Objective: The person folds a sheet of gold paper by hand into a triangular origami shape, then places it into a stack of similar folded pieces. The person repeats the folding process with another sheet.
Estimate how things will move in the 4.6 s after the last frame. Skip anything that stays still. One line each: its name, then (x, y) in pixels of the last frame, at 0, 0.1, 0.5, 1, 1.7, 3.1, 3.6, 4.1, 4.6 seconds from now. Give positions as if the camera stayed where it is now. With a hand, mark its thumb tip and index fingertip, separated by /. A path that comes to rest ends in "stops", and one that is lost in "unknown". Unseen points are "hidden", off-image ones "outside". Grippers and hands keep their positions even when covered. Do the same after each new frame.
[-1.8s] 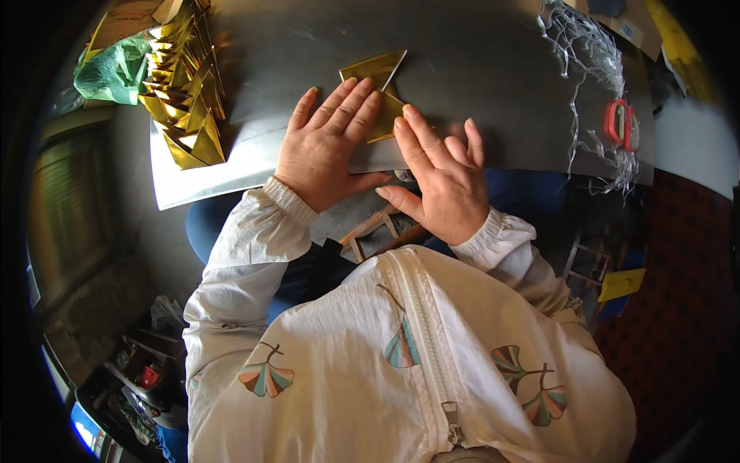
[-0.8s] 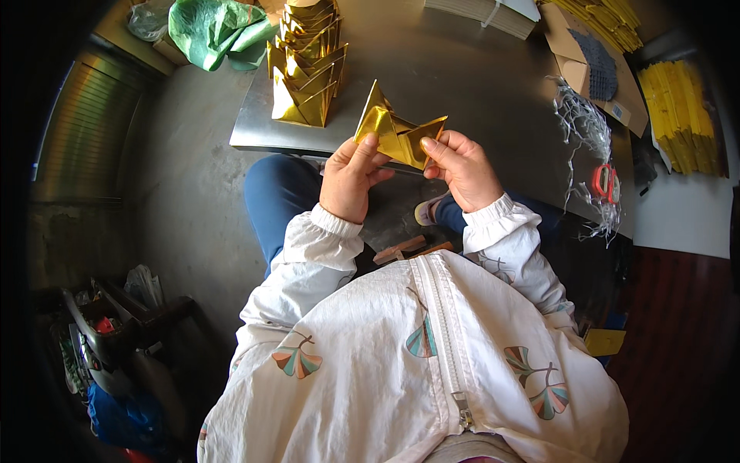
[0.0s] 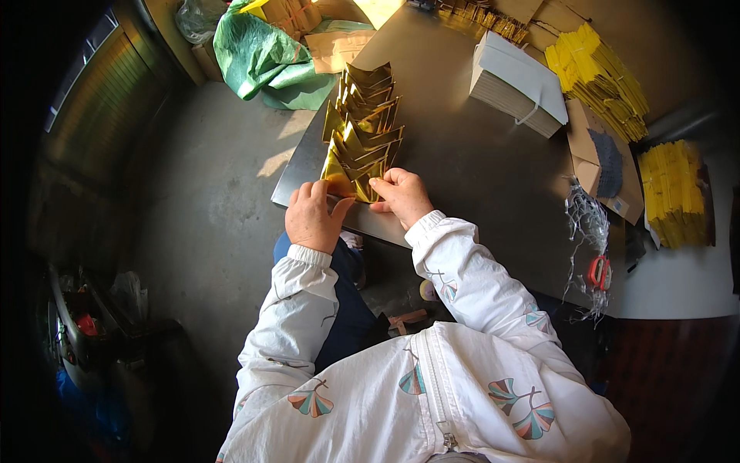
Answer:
folded gold paper origami piece: (353, 182) (355, 172) (362, 154) stops
gold paper sheet with white back: (520, 72) (520, 72) (520, 72) (520, 72) (524, 68) (496, 213) (487, 222) stops
left hand: (345, 197)/(326, 183) (347, 190)/(329, 177) (351, 170)/(338, 162) (354, 183)/(337, 181) (374, 187)/(363, 185) (426, 224)/(433, 222) (410, 212)/(405, 216) (411, 203)/(401, 212) (411, 199)/(399, 214)
right hand: (370, 177)/(377, 188) (370, 169)/(376, 179) (377, 153)/(384, 162) (487, 112)/(493, 106) (510, 92)/(515, 97) (510, 254)/(507, 235) (522, 229)/(523, 238) stops

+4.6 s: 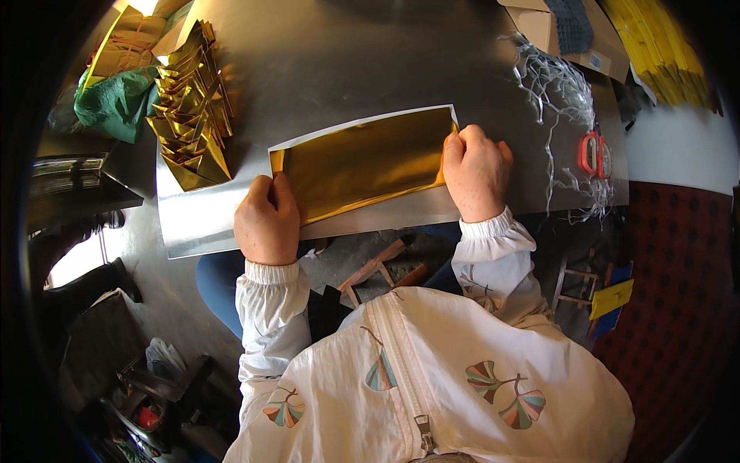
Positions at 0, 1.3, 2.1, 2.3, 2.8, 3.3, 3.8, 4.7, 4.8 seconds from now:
left hand: (279, 175)/(276, 198) (291, 174)/(282, 195) (289, 169)/(279, 197) (288, 169)/(278, 197) (290, 170)/(279, 196) (282, 170)/(274, 194) (282, 170)/(274, 195) (367, 162)/(367, 139) (422, 188)/(403, 134)
right hand: (454, 135)/(460, 144) (462, 134)/(469, 144) (464, 133)/(471, 146) (465, 133)/(471, 145) (464, 134)/(469, 145) (457, 138)/(463, 146) (458, 136)/(463, 145) (422, 140)/(395, 109) (420, 140)/(397, 110)

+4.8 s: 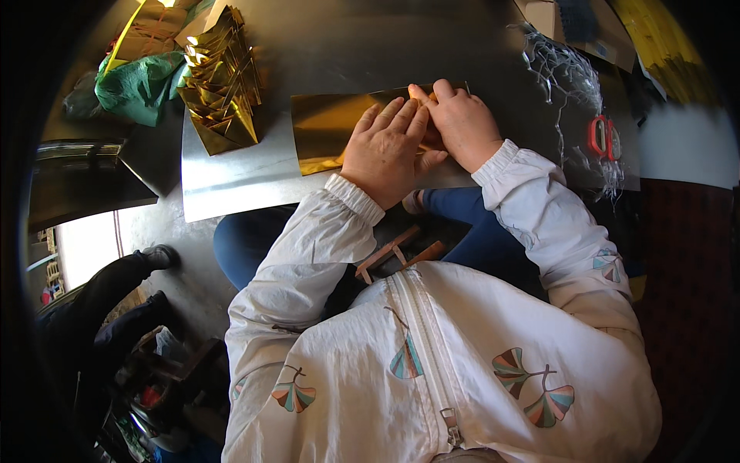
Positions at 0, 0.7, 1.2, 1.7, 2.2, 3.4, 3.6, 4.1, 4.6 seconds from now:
gold paper sheet with white back: (382, 127) (392, 131) (387, 125) (386, 132) (384, 128) (403, 130) (402, 132) (402, 128) (415, 132)
left hand: (439, 155)/(421, 106) (414, 203)/(408, 133) (417, 205)/(407, 131) (348, 194)/(305, 135) (359, 167)/(319, 114) (349, 185)/(292, 144) (393, 215)/(366, 157) (363, 192)/(377, 166) (371, 193)/(366, 157)
right hand: (437, 116)/(415, 88) (402, 133)/(392, 107) (411, 121)/(409, 97) (400, 128)/(392, 109) (399, 128)/(390, 114) (417, 134)/(413, 122) (416, 134)/(413, 122) (415, 135)/(412, 126) (398, 191)/(393, 165)

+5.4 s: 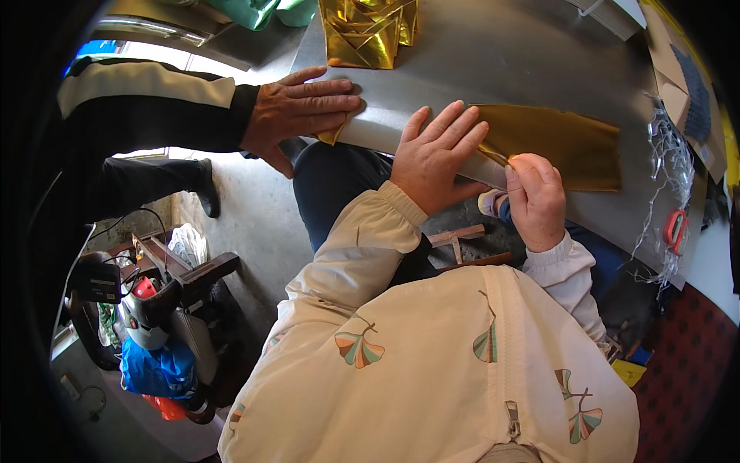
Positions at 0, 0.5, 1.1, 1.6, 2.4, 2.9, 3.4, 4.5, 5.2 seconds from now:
gold paper sheet with white back: (538, 144) (552, 129) (547, 111) (558, 112) (558, 113) (562, 116) (558, 109) (541, 112) (543, 111)
left hand: (480, 184)/(481, 118) (479, 186)/(476, 109) (477, 185)/(482, 108) (484, 204)/(474, 119) unknown
right hand: (509, 168)/(512, 162) (533, 136)/(536, 139) (536, 116)/(543, 120) (529, 129)/(536, 121) (516, 118)/(524, 119) (523, 113)/(529, 115) (536, 106)/(541, 112) stops

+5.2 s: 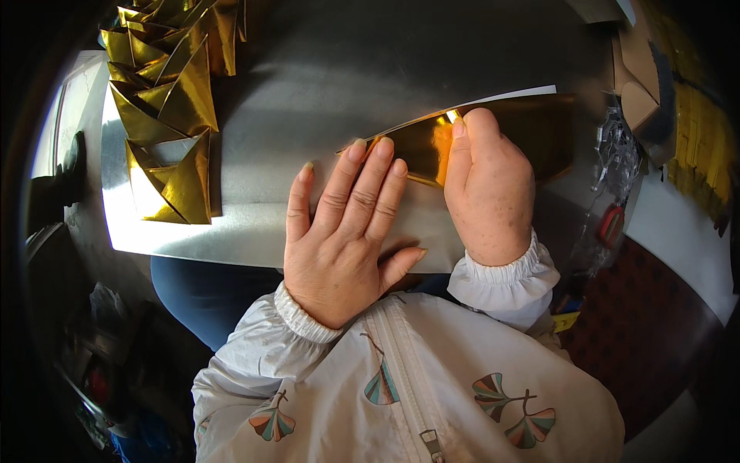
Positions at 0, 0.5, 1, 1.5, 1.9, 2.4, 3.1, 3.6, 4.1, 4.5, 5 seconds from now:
gold paper sheet with white back: (462, 139) (472, 137) (474, 134) (475, 140) (482, 146) (493, 141) (434, 197) (434, 192) (463, 187) (454, 175) (442, 169)
left hand: (430, 250)/(390, 162) (418, 244)/(393, 159) (419, 242)/(391, 160) (413, 233)/(391, 152) (410, 226)/(394, 148) (439, 209)/(383, 122) (418, 144)/(488, 85) (437, 139)/(522, 109) (418, 280)/(414, 191) (373, 264)/(377, 225) (346, 261)/(355, 231)
right hand: (453, 127)/(461, 130) (452, 122)/(462, 130) (451, 122)/(464, 129) (457, 125)/(474, 130) (483, 179)/(501, 149) (445, 220)/(482, 179) (482, 242)/(483, 232) (452, 245)/(436, 235) (450, 249)/(438, 231) (456, 206)/(455, 202) (436, 163)/(448, 170)

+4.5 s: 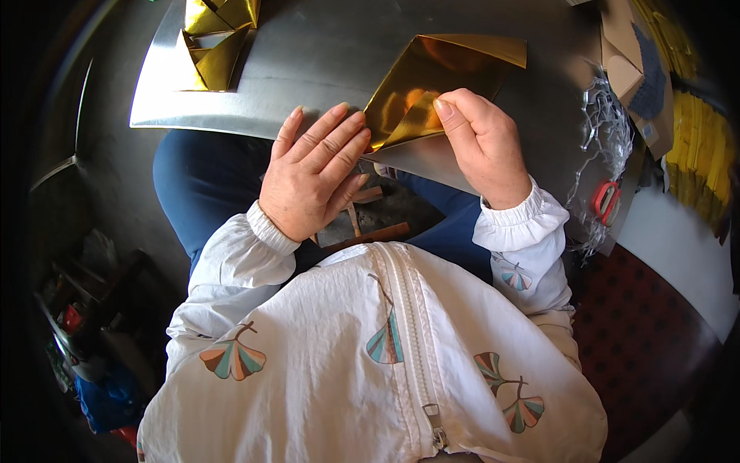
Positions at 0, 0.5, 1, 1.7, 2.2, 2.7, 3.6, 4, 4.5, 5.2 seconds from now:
gold paper sheet with white back: (437, 86) (428, 83) (435, 80) (435, 78) (426, 79) (425, 81) (434, 78) (446, 74) (442, 101) (455, 130)
left hand: (359, 174)/(367, 131) (334, 167)/(347, 132) (374, 206)/(388, 142) (373, 214)/(385, 143) (382, 218)/(391, 154) (396, 215)/(398, 143) (390, 193)/(400, 135) (410, 174)/(417, 114) (380, 157)/(401, 120) (410, 108)/(416, 85)
right hand: (436, 104)/(438, 108) (424, 81)/(434, 90) (419, 77)/(432, 84) (423, 82)/(425, 83) (424, 78)/(425, 78) (423, 79)/(425, 75) (448, 67)/(466, 73) (523, 88)/(535, 74) (491, 135)/(477, 108) (523, 125)/(511, 106)

